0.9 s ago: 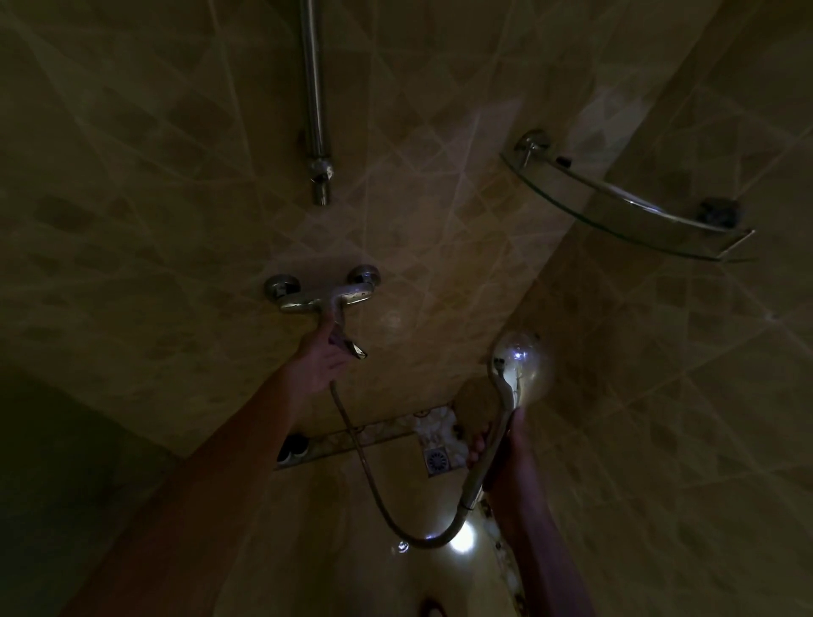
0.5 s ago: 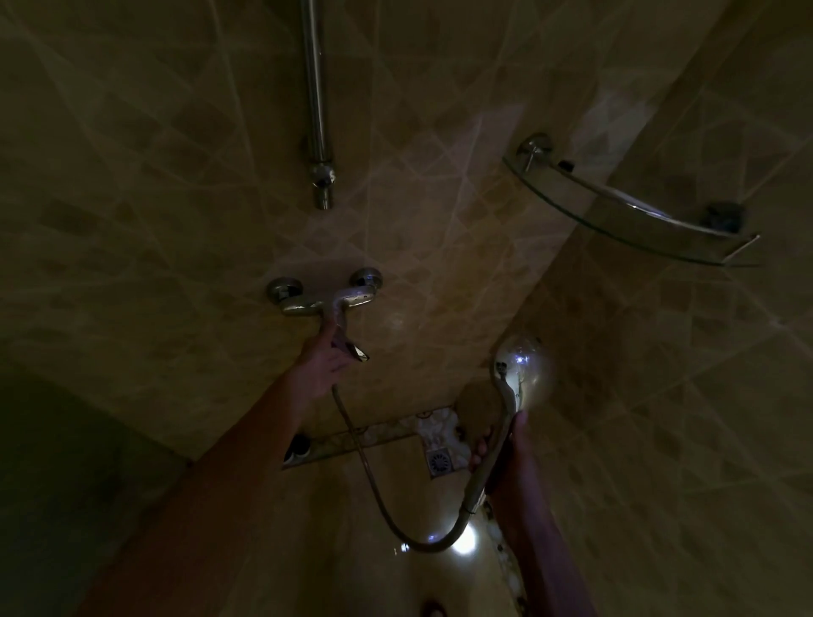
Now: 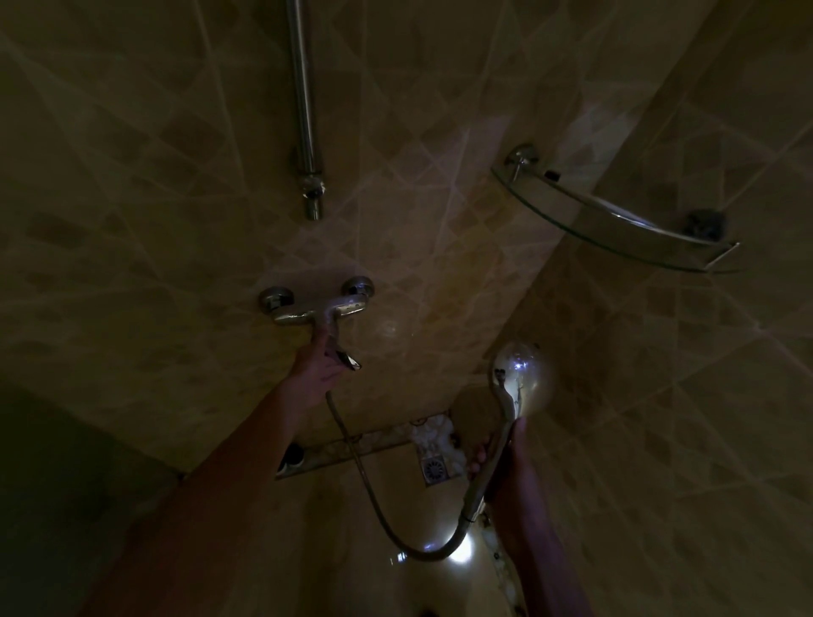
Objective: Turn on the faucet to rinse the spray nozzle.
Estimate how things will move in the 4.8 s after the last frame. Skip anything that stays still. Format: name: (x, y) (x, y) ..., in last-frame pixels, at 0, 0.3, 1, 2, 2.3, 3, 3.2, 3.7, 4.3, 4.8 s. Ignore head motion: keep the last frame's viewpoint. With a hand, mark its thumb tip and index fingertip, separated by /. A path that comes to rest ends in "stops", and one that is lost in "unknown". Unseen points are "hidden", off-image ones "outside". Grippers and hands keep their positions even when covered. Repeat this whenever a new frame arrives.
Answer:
chrome handheld shower head: (511, 405) (508, 403) (509, 401) (514, 407) (514, 404) (509, 400) (508, 398) (510, 392) (520, 396) (498, 325)
left hand: (328, 322)/(342, 355) (327, 323)/(340, 357) (328, 320)/(342, 353) (327, 323)/(347, 355) (336, 319)/(345, 346) (334, 340)/(340, 348) (336, 334)/(339, 346) (336, 340)/(345, 341) (316, 348)/(317, 353) (246, 280)/(246, 281)
right hand: (519, 417)/(481, 439) (516, 414)/(478, 438) (520, 413)/(479, 436) (524, 418)/(483, 441) (523, 414)/(485, 439) (517, 410)/(478, 432) (517, 407)/(478, 427) (521, 401)/(483, 429) (496, 430)/(495, 431) (492, 361)/(498, 366)

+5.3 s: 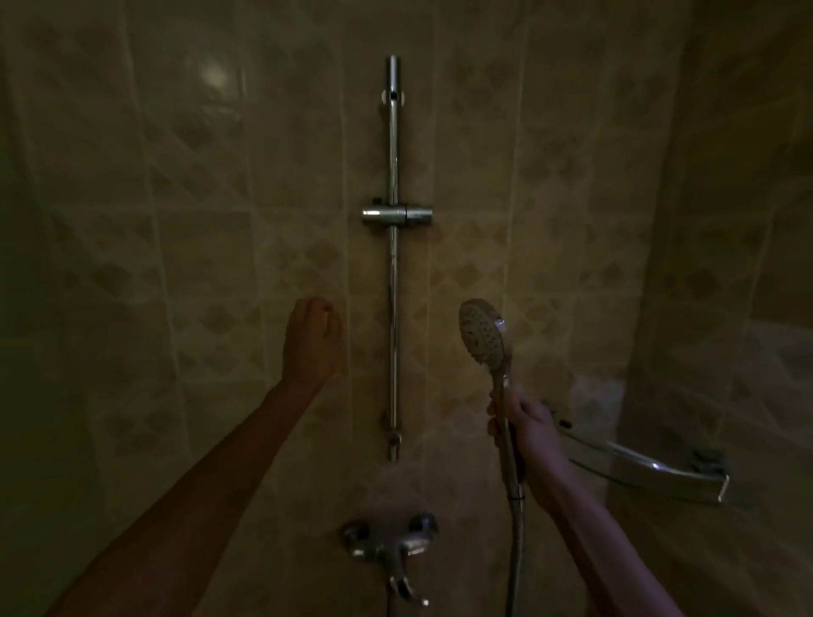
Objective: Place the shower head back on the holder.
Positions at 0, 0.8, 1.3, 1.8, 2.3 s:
chrome handheld shower head: (498, 365) (464, 217) (439, 111) (423, 98) (435, 102)
left hand: (331, 315)/(329, 313) (330, 247)/(307, 215) stops
right hand: (508, 389)/(486, 404) (469, 227)/(455, 238) (441, 139)/(427, 136) (421, 124)/(411, 128) (436, 130)/(422, 141)

